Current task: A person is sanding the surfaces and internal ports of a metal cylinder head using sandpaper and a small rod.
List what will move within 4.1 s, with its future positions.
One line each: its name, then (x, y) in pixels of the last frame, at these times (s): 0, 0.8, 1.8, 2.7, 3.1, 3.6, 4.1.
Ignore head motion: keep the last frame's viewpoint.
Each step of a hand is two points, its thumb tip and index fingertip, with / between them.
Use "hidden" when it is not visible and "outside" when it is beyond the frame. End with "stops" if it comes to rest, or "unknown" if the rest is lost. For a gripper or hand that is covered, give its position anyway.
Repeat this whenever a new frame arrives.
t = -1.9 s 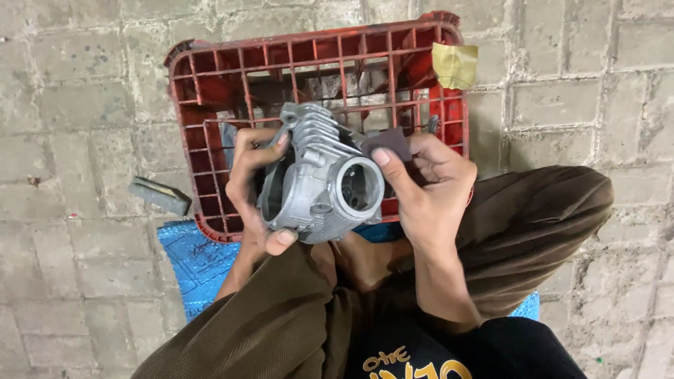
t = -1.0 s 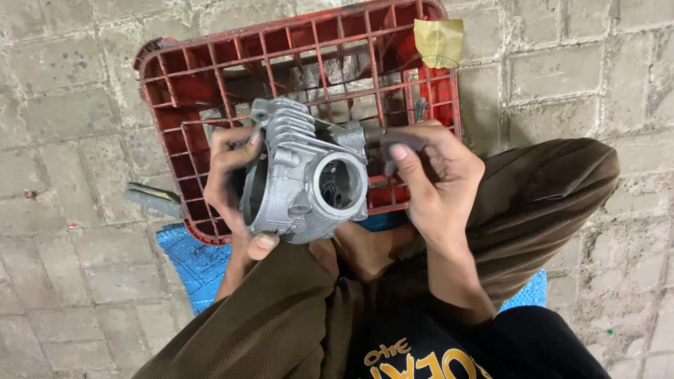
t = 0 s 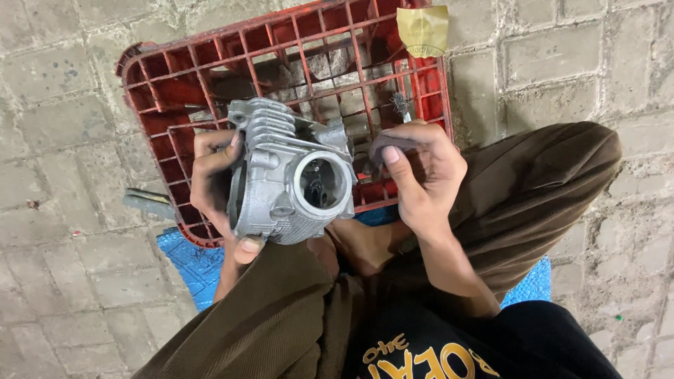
small dark sandpaper piece: (388, 149) (387, 159) (350, 225) (358, 235) (351, 232) (344, 239) (348, 232)
right hand: (385, 150)/(385, 138) (385, 158)/(382, 150) (356, 215)/(345, 222) (357, 235)/(373, 222) (342, 227)/(364, 229) (335, 228)/(353, 232) (341, 225)/(362, 228)

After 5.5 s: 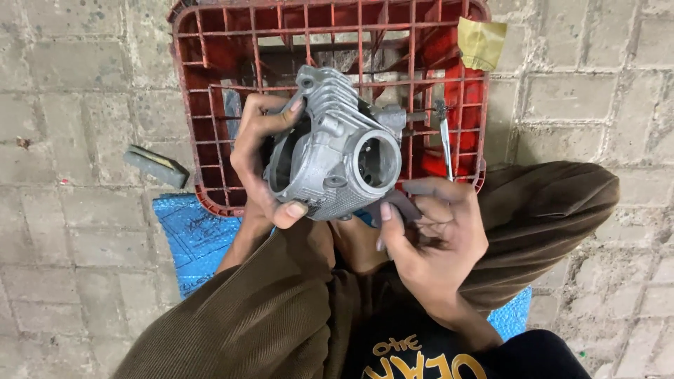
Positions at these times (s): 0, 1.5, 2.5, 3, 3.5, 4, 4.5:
small dark sandpaper piece: (393, 205) (382, 211) (383, 210) (388, 208) (371, 218) (373, 221) (458, 173)
right hand: (387, 212)/(421, 195) (379, 211)/(403, 213) (378, 210)/(401, 210) (380, 210)/(402, 211) (368, 215)/(392, 216) (373, 216)/(395, 218) (462, 173)/(493, 172)

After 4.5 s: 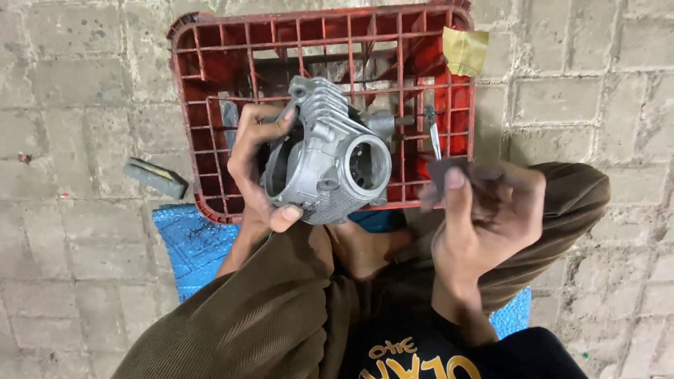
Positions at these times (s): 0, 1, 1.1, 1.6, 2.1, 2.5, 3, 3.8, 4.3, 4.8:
small dark sandpaper piece: (449, 173) (371, 211) (374, 212) (369, 217) (367, 210) (341, 192) (348, 196) (428, 182) (388, 198) (386, 197)
right hand: (452, 172)/(482, 171) (367, 217)/(366, 200) (370, 221)/(371, 201) (379, 225)/(365, 203) (374, 217)/(363, 197) (351, 199)/(340, 180) (363, 209)/(347, 184) (414, 180)/(428, 176) (380, 209)/(388, 198) (387, 203)/(388, 194)

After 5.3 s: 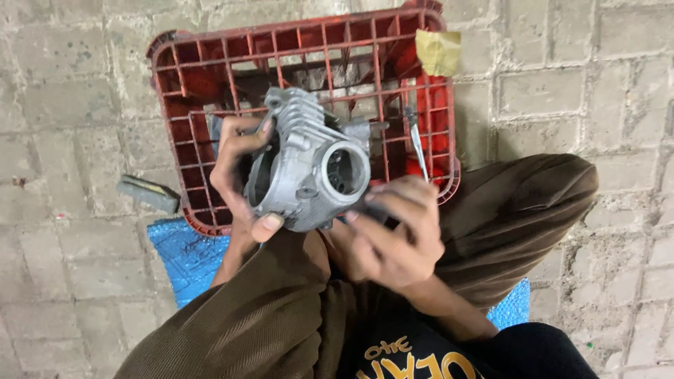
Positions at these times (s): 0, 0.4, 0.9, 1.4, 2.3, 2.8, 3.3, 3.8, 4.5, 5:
small dark sandpaper piece: (368, 213) (368, 207) (378, 201) (373, 195) (361, 203) (364, 204) (361, 203) (367, 203) (406, 177) (378, 184)
right hand: (358, 218)/(351, 211) (349, 221)/(341, 216) (364, 218)/(353, 208) (379, 188)/(370, 196) (375, 193)/(358, 204) (388, 197)/(353, 211) (391, 199)/(351, 209) (385, 208)/(353, 204) (404, 175)/(409, 167) (385, 178)/(373, 175)

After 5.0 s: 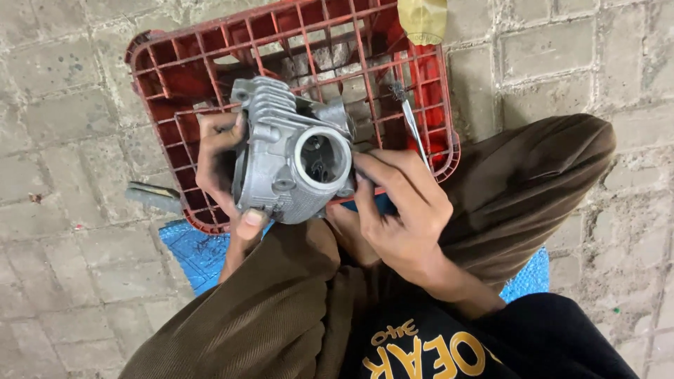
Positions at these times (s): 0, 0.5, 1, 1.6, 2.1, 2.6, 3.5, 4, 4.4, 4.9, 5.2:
small dark sandpaper piece: (358, 168) (360, 171) (385, 167) (373, 151) (367, 143) (371, 153) (374, 168) (385, 178) (371, 147) (368, 152) (386, 173)
right hand: (365, 162)/(352, 160) (372, 165)/(355, 163) (378, 161)/(379, 154) (353, 143)/(358, 144) (357, 136)/(358, 135) (359, 143)/(356, 142) (364, 153)/(358, 153) (377, 169)/(375, 168) (358, 138)/(357, 138) (356, 145)/(356, 144) (377, 167)/(379, 164)

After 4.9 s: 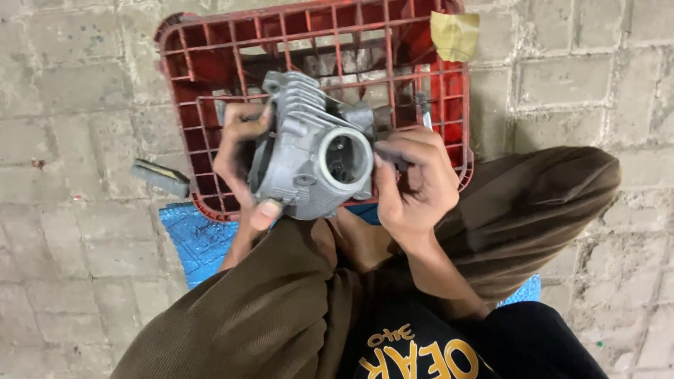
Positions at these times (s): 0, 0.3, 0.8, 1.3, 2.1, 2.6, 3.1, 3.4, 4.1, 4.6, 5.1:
gray metal cylinder head: (311, 149) (314, 151) (318, 151) (298, 97) (287, 86) (290, 79) (292, 79) (289, 81) (272, 88) (274, 108) (270, 110)
small dark sandpaper piece: (390, 157) (403, 180) (409, 175) (392, 169) (390, 171) (389, 168) (389, 170) (388, 172) (386, 171) (387, 173) (384, 160)
left hand: (288, 216)/(282, 127) (294, 216)/(286, 122) (311, 216)/(273, 109) (245, 101)/(244, 51) (277, 102)/(207, 35) (336, 118)/(218, 35) (330, 122)/(249, 26) (328, 121)/(253, 33) (275, 108)/(206, 46) (263, 141)/(203, 81) (275, 151)/(198, 89)
right hand: (379, 148)/(379, 147) (395, 172)/(396, 170) (396, 171)/(400, 168) (391, 166)/(403, 159) (388, 167)/(400, 160) (389, 166)/(401, 158) (388, 167)/(400, 157) (387, 170)/(399, 160) (386, 168)/(398, 159) (385, 168)/(397, 159) (380, 161)/(390, 151)

